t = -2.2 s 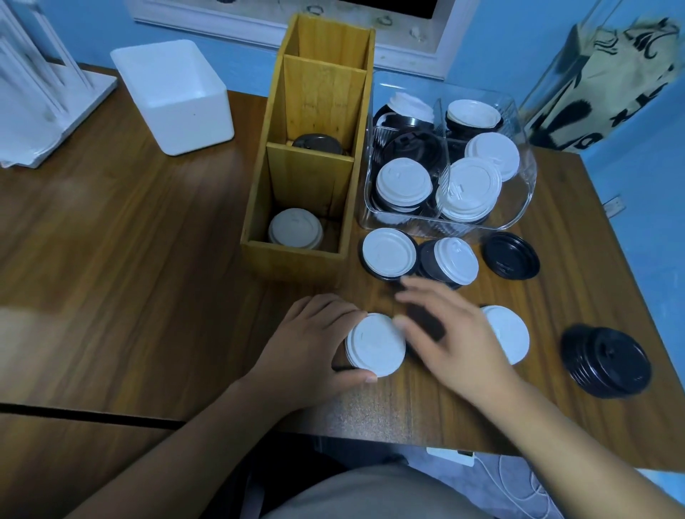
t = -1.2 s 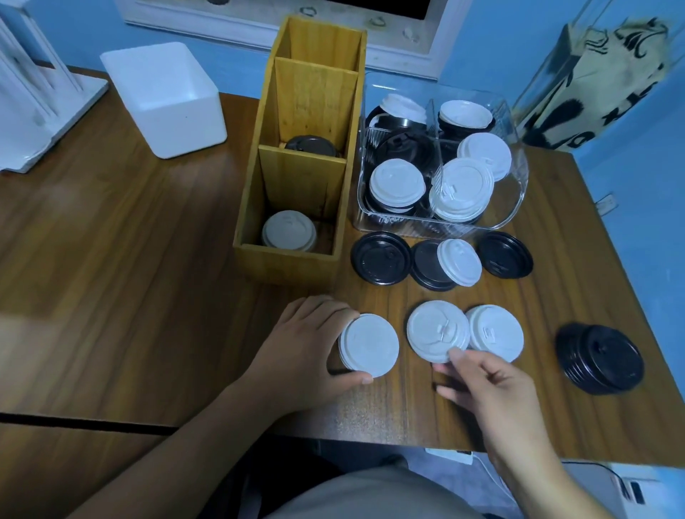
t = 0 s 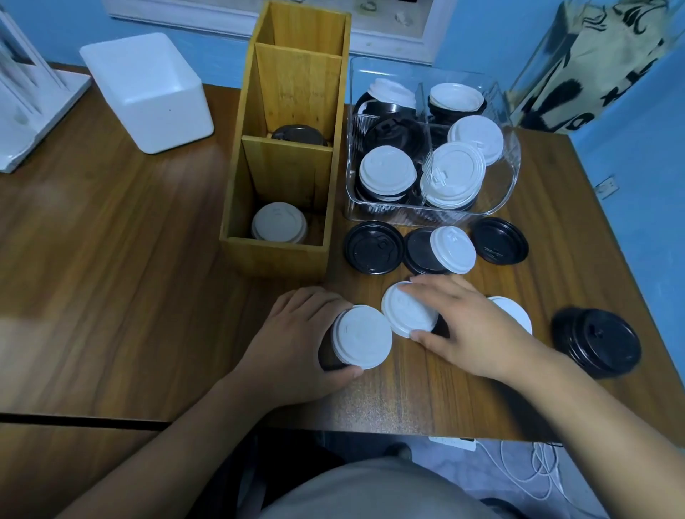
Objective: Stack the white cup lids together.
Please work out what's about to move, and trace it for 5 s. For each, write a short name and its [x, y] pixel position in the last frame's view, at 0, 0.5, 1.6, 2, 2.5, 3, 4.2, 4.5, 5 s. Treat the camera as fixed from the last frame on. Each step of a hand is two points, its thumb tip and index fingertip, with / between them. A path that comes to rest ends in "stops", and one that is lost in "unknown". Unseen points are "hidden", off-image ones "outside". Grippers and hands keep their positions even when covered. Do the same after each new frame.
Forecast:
stack of white cup lids: [362, 337] [345, 337] [339, 335] [344, 332] [344, 332] [341, 330] [372, 336] [409, 334] [423, 340]
white cup lid: [409, 308] [365, 333] [359, 328] [362, 325] [362, 325] hidden hidden hidden hidden
white cup lid: [453, 249] [453, 249] [453, 249] [448, 248] [456, 244] [370, 327] [390, 329] [432, 329] [448, 336]
short stack of white cup lids: [511, 317] [511, 317] [511, 317] [511, 317] [511, 317] [511, 317] [509, 332] [520, 334] [536, 327]
left hand: [363, 371]/[352, 307] [366, 373]/[346, 306] [365, 370]/[347, 292] [363, 357]/[347, 293] [366, 358]/[346, 293] [365, 362]/[343, 288] [389, 365]/[370, 299] [430, 366]/[403, 300] [441, 370]/[423, 304]
right hand: [411, 336]/[401, 282] [356, 366]/[361, 299] [353, 355]/[352, 292] [431, 273]/[438, 236] [446, 262]/[464, 227] [367, 356]/[366, 301] [495, 359]/[483, 284] [483, 354]/[487, 284] [488, 335]/[506, 278]

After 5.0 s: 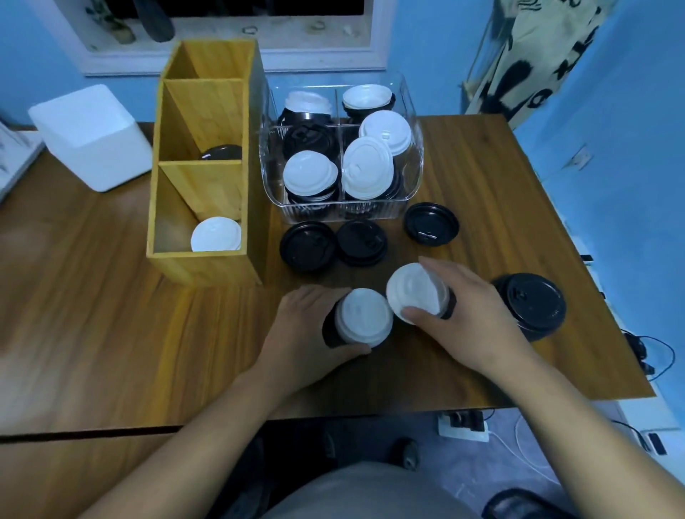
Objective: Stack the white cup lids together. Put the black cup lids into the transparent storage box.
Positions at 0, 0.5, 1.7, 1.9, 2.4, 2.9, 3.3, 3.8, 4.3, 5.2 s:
stack of white cup lids: [351, 324] [347, 326] [431, 286] [433, 280] [428, 288] [426, 291] [459, 273] [491, 251] [491, 251] hidden
short stack of white cup lids: [416, 292] [362, 313] [437, 269] [465, 247] [442, 273] [436, 277] [465, 262] [493, 239] stops
tall stack of black cup lids: [531, 305] [531, 305] [531, 305] [531, 305] [531, 305] [531, 305] [531, 305] [531, 305] [563, 257] [549, 243]
left hand: [370, 350]/[352, 292] [370, 352]/[347, 289] [433, 310]/[399, 252] [442, 306]/[410, 252] [440, 299]/[415, 262] [437, 297]/[413, 259] [437, 299]/[410, 253] [439, 298]/[412, 259] [437, 301]/[415, 263] [360, 272]/[352, 240]
right hand: [404, 311]/[419, 255] [350, 334]/[354, 273] [426, 295]/[425, 238] [447, 273]/[456, 212] [431, 283]/[426, 235] [427, 296]/[419, 246] [459, 283]/[456, 236] [518, 271]/[553, 202] [547, 265]/[562, 238] [434, 245]/[412, 231]

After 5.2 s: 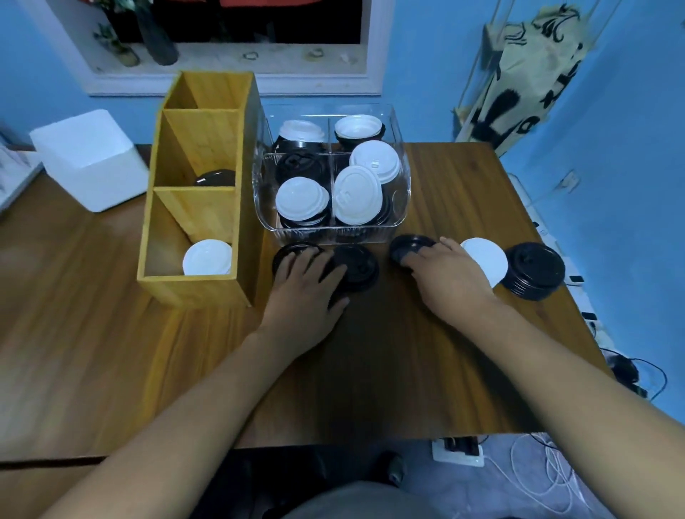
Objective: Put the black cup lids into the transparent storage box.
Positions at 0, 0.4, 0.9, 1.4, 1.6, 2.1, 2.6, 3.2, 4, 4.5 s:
black cup lid: [411, 250] [434, 347] [437, 347] [440, 343] [423, 338] [379, 346] [372, 344] [295, 342] stops
short stack of black cup lids: [353, 268] [352, 335] [357, 336] [369, 341] [372, 346] [352, 350] [351, 353] [285, 354] stops
black cup lid: [293, 258] [293, 258] [293, 258] [293, 258] [293, 258] [293, 258] [293, 258] [294, 270] [386, 320] [365, 319]
left hand: [348, 296]/[341, 263] [357, 360]/[340, 338] [373, 362]/[345, 308] [369, 372]/[360, 302] [369, 377]/[363, 308] [365, 376]/[361, 311] [367, 374]/[360, 320] [307, 379]/[292, 322] [306, 379]/[292, 320] [310, 374]/[297, 315]
right hand: [421, 270]/[400, 255] [432, 320]/[407, 329] [427, 365]/[442, 318] [428, 368]/[435, 338] [415, 367]/[419, 322] [372, 375]/[367, 328] [369, 376]/[366, 328] [311, 298]/[302, 277] [372, 326]/[367, 315] [345, 349]/[360, 291]

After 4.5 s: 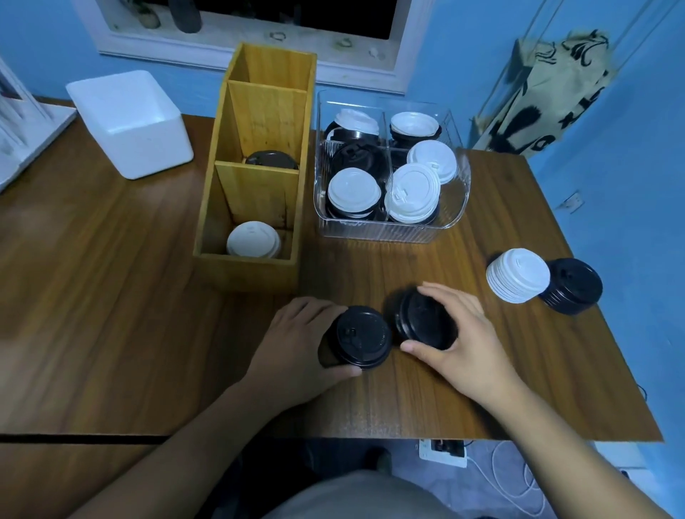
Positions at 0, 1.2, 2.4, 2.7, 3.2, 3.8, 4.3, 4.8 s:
black cup lid: [424, 319] [368, 330] [362, 323] [347, 307] [358, 301] [331, 291] stops
white cup lid: [412, 192] [412, 192] [405, 298] [410, 301] [420, 306] [415, 305] [411, 323] [409, 320]
white cup lid: [432, 162] [432, 162] [432, 162] [432, 162] [432, 162] [427, 162] [440, 296] [437, 291]
left hand: [363, 369]/[347, 308] [364, 362]/[346, 304] [362, 352]/[341, 296] [340, 339]/[324, 276] [393, 323]/[371, 262] [427, 325]/[404, 272] [429, 353]/[394, 300] [419, 344]/[391, 299]
right hand: [402, 347]/[417, 290] [358, 333]/[356, 294] [400, 317]/[408, 280] [403, 320]/[409, 281] [445, 234]/[449, 202] [431, 180]/[426, 145] [433, 319]/[442, 274] [439, 309]/[434, 268]

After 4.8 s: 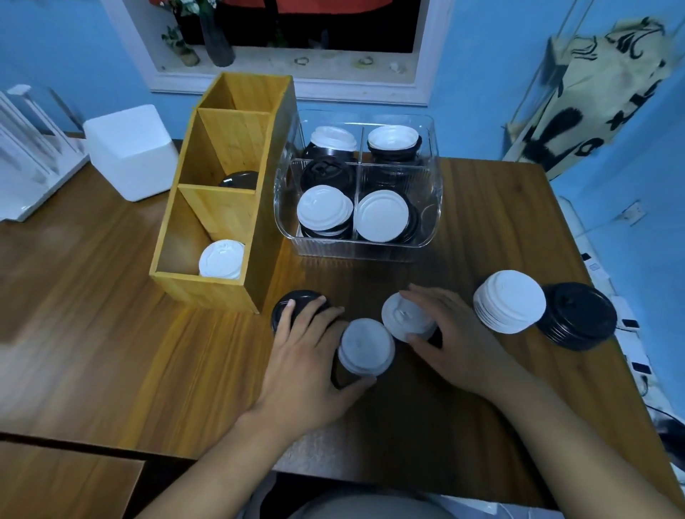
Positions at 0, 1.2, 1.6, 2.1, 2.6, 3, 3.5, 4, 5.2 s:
white cup lid: [408, 316] [368, 346] [365, 346] [364, 346] [365, 345] [366, 344] [366, 344] [367, 347] hidden
white cup lid: [382, 215] [382, 215] [382, 215] [377, 213] [384, 218] [388, 185] [412, 311] [402, 313] [358, 349]
right hand: [407, 336]/[404, 290] [356, 357]/[360, 309] [387, 238]/[375, 214] [397, 234]/[392, 226] [383, 241]/[390, 233] [381, 216]/[400, 212] [436, 306]/[436, 292] [400, 323]/[418, 288] [364, 371]/[351, 323]

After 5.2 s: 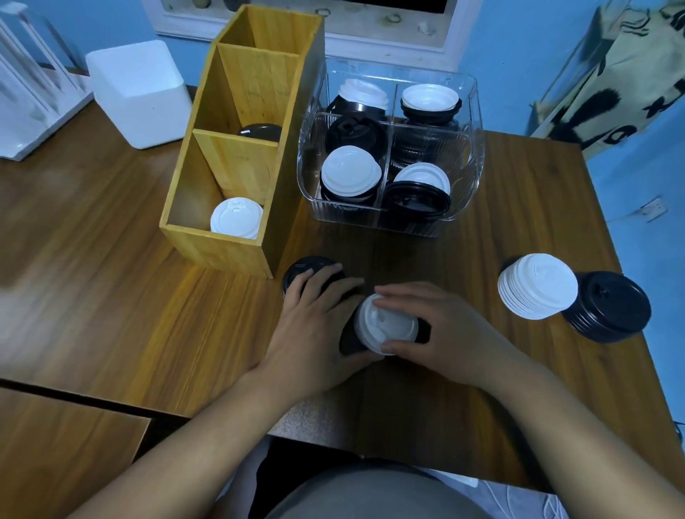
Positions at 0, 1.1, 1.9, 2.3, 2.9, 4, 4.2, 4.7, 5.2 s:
white cup lid: [387, 322] [399, 315] [403, 341] stops
black cup lid: [416, 200] [416, 200] [416, 200] [426, 187] [397, 277] [319, 288] [315, 289] [308, 291] [311, 284]
left hand: [388, 349]/[368, 294] [379, 364]/[381, 305] [400, 355]/[384, 283] [395, 347]/[387, 288] [302, 327]/[285, 283] [316, 318]/[280, 264] [316, 318]/[283, 266] [318, 321]/[286, 268] [317, 312]/[281, 270]
right hand: [383, 346]/[371, 295] [385, 343]/[399, 289] [428, 229]/[424, 205] [441, 201]/[438, 173] [421, 254]/[417, 240] [312, 309]/[309, 250] [307, 309]/[303, 252] [294, 308]/[301, 264] [351, 191]/[336, 178]

